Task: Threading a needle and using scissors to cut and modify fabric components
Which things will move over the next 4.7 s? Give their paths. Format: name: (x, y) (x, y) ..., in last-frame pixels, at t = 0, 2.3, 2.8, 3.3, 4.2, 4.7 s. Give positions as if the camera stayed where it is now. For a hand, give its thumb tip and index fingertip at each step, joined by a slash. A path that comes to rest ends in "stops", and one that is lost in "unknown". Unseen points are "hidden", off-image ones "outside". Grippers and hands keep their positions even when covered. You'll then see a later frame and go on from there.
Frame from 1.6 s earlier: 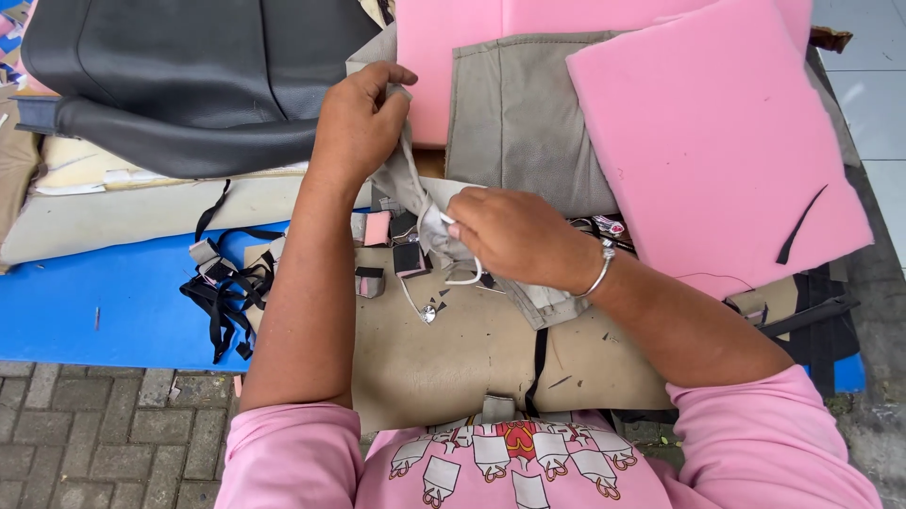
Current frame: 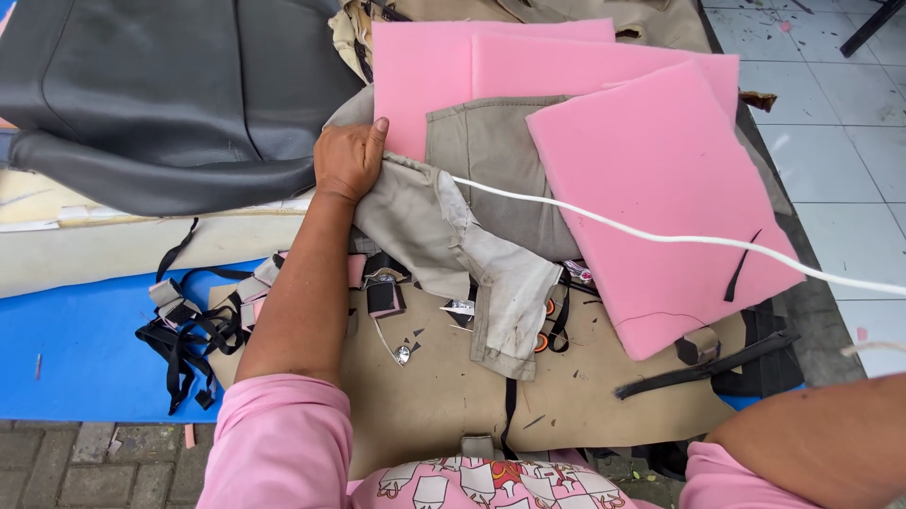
gray fabric cover piece: (432, 226) (441, 255) (441, 255) (441, 255) (433, 270) (425, 237)
white cord: (665, 238) (441, 145) (477, 159) (484, 152) (310, 223) (310, 223)
black and orange scissors: (545, 325) (545, 325) (545, 325) (545, 325) (545, 325) (526, 315)
left hand: (379, 125)/(364, 156) (437, 94)/(445, 109) (479, 104)/(501, 115) (484, 153)/(489, 174) (441, 220)/(408, 166) (383, 192)/(395, 157)

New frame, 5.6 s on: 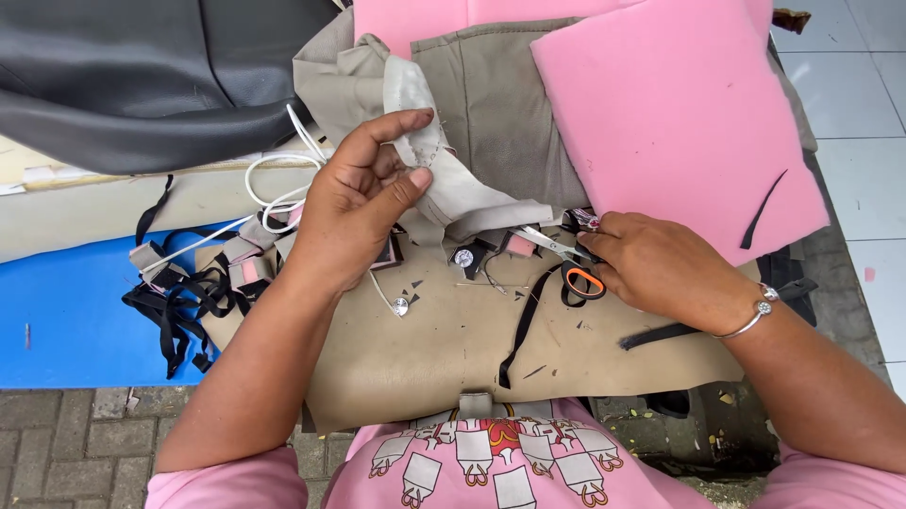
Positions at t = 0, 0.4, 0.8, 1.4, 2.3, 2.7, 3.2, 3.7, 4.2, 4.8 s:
gray fabric cover piece: (432, 170) (432, 176) (441, 164) (429, 158) (420, 176) (440, 177) (441, 186) (434, 167) (423, 180) (406, 185)
black and orange scissors: (569, 253) (590, 252) (567, 271) (665, 284) (525, 222) (507, 209) (490, 217) (487, 214) (486, 229) (482, 219)
left hand: (423, 169)/(419, 105) (422, 159)/(427, 124) (448, 183)/(437, 125) (437, 189)/(424, 97) (439, 205)/(408, 93) (460, 219)/(431, 111) (456, 231)/(436, 129) (434, 190)/(436, 194) (432, 206)/(438, 210) (446, 233)/(448, 245)
right hand: (600, 269)/(588, 245) (621, 282)/(582, 253) (583, 264)/(545, 274) (687, 320)/(636, 288) (542, 243)/(511, 227) (519, 233)/(491, 219) (500, 235)/(472, 216) (492, 243)/(472, 216) (487, 248)/(463, 224) (483, 241)/(462, 216)

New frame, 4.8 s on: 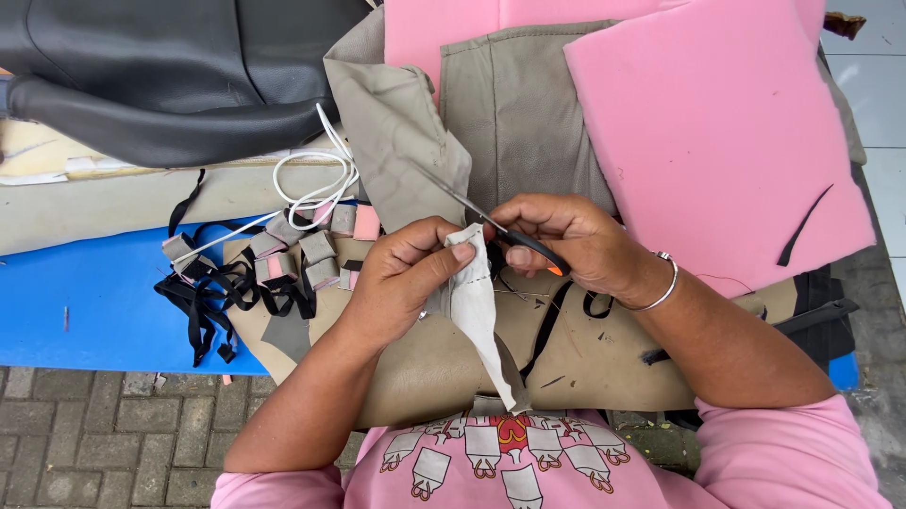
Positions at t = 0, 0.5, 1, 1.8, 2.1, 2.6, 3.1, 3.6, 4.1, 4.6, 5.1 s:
gray fabric cover piece: (432, 198) (473, 180) (453, 175) (561, 129) (533, 133) (557, 94) (492, 77) (462, 65) (447, 52) (430, 58) (445, 63)
black and orange scissors: (507, 232) (563, 148) (623, 134) (630, 197) (630, 197) (630, 197) (630, 197) (618, 157) (639, 110) (533, 138) (537, 133)
left hand: (470, 243)/(471, 255) (505, 60)/(500, 69) (506, 83)/(492, 99) (545, 152)/(541, 86) (526, 117)/(528, 94) (585, 129)/(582, 78) (538, 83)/(529, 65) (500, 55)/(502, 54) (494, 46)/(491, 46) (499, 38)/(485, 42) (503, 41)/(491, 45)
right hand: (506, 252)/(486, 225) (561, 173)/(563, 122) (625, 165)/(645, 153) (608, 83)/(618, 49) (590, 89)/outside (623, 55)/(627, 61) (632, 91)/(637, 77) (639, 205)/(650, 167) (640, 155)/(619, 110) (535, 167)/(515, 136) (545, 160)/(517, 135)

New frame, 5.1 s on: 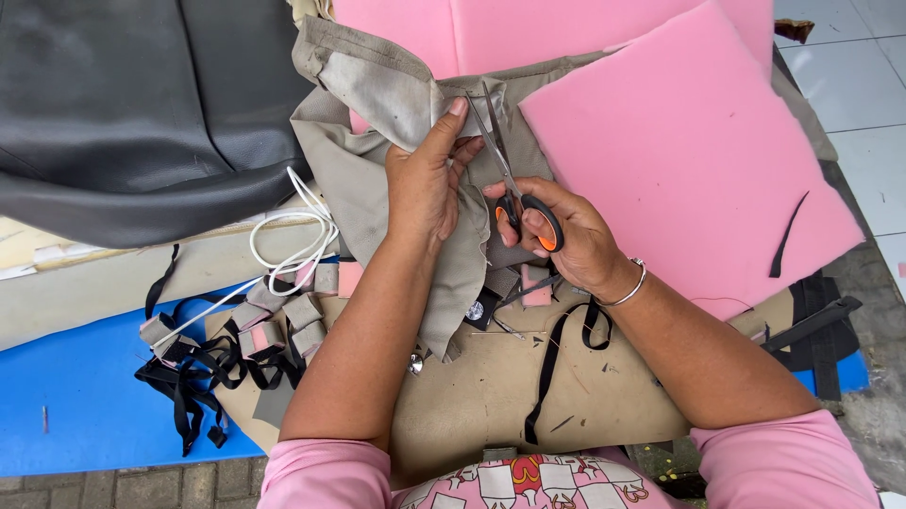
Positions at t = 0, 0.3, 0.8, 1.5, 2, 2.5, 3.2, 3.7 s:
left hand: (466, 99)/(455, 101) (462, 98)/(453, 102) (475, 104)/(463, 108) (467, 103)/(456, 102) (481, 109)/(466, 104) (459, 100)/(459, 102) (467, 97)/(461, 98) (461, 107)/(459, 106)
right hand: (523, 212)/(492, 186) (523, 210)/(492, 184) (511, 214)/(491, 188) (524, 214)/(492, 195) (519, 218)/(486, 199) (524, 211)/(499, 189) (524, 214)/(491, 198) (522, 220)/(486, 207)

